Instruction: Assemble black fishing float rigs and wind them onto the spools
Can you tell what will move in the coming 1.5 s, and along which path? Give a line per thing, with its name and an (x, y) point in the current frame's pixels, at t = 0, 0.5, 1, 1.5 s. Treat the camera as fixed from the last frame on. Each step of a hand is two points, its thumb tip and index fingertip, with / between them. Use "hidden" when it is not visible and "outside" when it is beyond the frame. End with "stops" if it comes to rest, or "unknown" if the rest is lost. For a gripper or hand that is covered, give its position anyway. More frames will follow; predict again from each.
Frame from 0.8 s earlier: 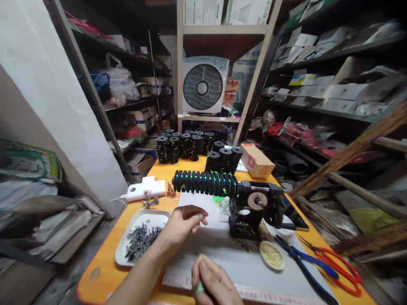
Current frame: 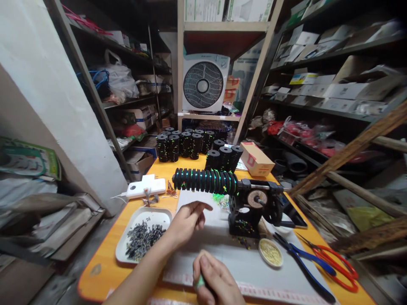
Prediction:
small green-handled tool: (200, 282) (200, 290) (199, 298) hidden
left hand: (205, 202)/(212, 210) (199, 257)/(202, 277) unknown
right hand: (201, 254)/(196, 277) (208, 257)/(202, 280) (201, 268)/(194, 296) outside

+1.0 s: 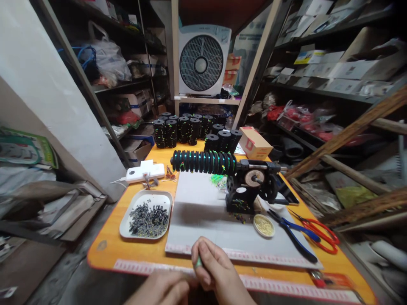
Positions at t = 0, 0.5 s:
right hand: (200, 238)/(193, 261) outside

